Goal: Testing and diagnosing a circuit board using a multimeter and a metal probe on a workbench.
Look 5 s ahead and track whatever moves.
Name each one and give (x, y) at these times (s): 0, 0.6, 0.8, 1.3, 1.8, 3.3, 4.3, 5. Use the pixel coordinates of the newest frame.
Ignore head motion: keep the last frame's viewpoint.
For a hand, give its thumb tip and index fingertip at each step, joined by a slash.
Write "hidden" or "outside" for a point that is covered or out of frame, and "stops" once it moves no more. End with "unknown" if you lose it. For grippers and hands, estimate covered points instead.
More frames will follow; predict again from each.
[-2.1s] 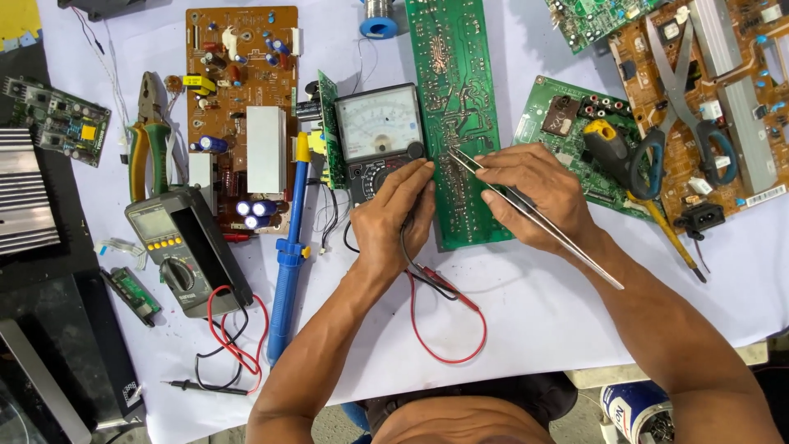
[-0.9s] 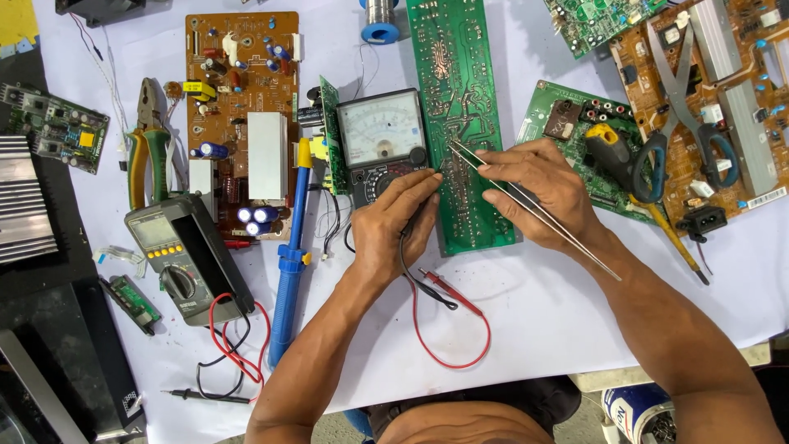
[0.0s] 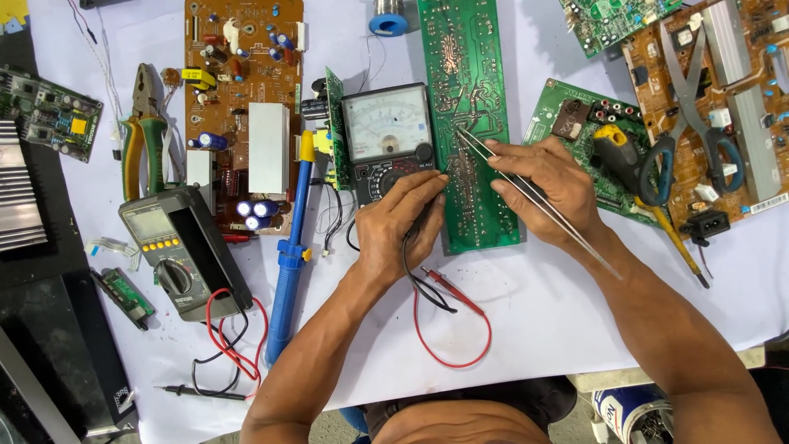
long metal tweezers: (539, 202) (557, 209) (563, 210) (578, 218) (590, 223) (594, 224) (598, 215) (607, 210)
left hand: (442, 194)/(451, 182) (445, 195)/(456, 182) (447, 199)/(456, 187) (448, 198)/(458, 186) (449, 201)/(458, 189) (445, 198)/(453, 189) (449, 209)/(459, 201) (443, 207)/(454, 198)
right hand: (491, 180)/(488, 162) (501, 186)/(495, 174) (503, 187)/(497, 174) (513, 189)/(508, 183) (516, 198)/(510, 194) (522, 205)/(506, 201) (526, 201)/(511, 199) (528, 203)/(513, 201)

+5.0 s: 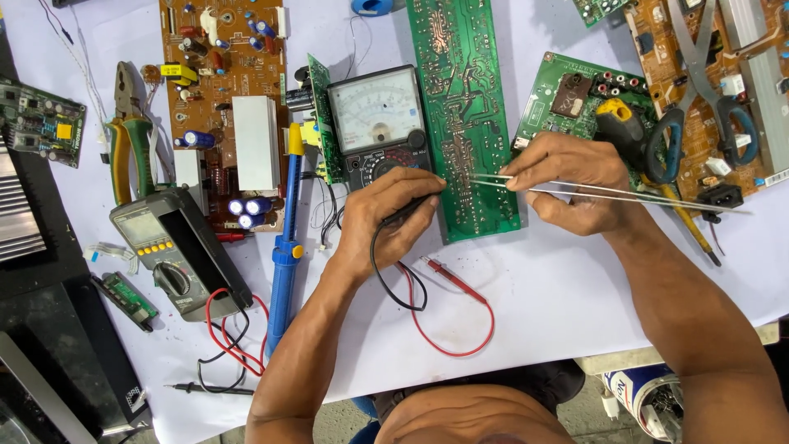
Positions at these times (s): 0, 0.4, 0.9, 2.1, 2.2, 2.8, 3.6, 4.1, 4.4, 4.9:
long metal tweezers: (609, 194) (595, 191) (584, 188) (571, 179) (557, 185) (561, 191) (564, 181) (570, 188) (577, 193) (565, 179)
left hand: (436, 198)/(447, 189) (438, 196)/(448, 184) (439, 193)/(447, 180) (434, 182)/(444, 167) (435, 181)/(446, 167) (433, 181)/(442, 167) (433, 182)/(441, 166) (432, 182)/(440, 167) (430, 181)/(437, 163) (435, 183)/(445, 165)
right hand: (526, 189)/(510, 188) (512, 182)/(502, 177) (510, 169)/(503, 166) (504, 158)/(500, 144) (495, 164)/(490, 148) (496, 173)/(489, 162) (506, 154)/(502, 139) (506, 167)/(499, 158) (504, 173)/(496, 168) (503, 155)/(499, 142)

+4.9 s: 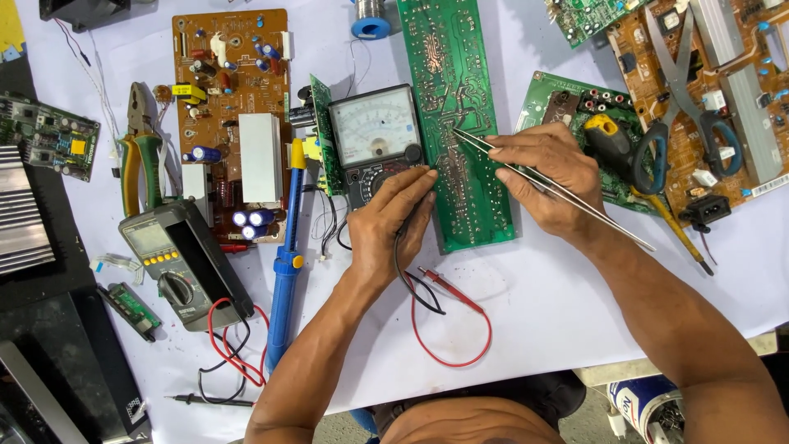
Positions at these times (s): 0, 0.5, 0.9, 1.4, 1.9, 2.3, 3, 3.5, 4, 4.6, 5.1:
long metal tweezers: (554, 189) (560, 189) (569, 203) (560, 221) (555, 217) (561, 219) (569, 219) (585, 212) (587, 212) (596, 212) (596, 203)
left hand: (431, 194)/(439, 176) (430, 195)/(437, 176) (430, 194)/(438, 177) (427, 196)/(435, 177) (430, 199)/(436, 183) (427, 197)/(435, 180) (429, 203)/(436, 188) (434, 206)/(442, 194) (432, 205)/(441, 194) (434, 209)/(444, 201) (433, 212)/(446, 204)
right hand: (495, 167)/(490, 155) (511, 155)/(509, 149) (518, 161)/(514, 158) (496, 193)/(491, 190) (491, 199)/(487, 194) (495, 197)/(491, 193) (499, 203)/(492, 200) (507, 194)/(500, 191) (511, 193)/(501, 189) (514, 197)/(504, 195) (511, 205)/(501, 203)

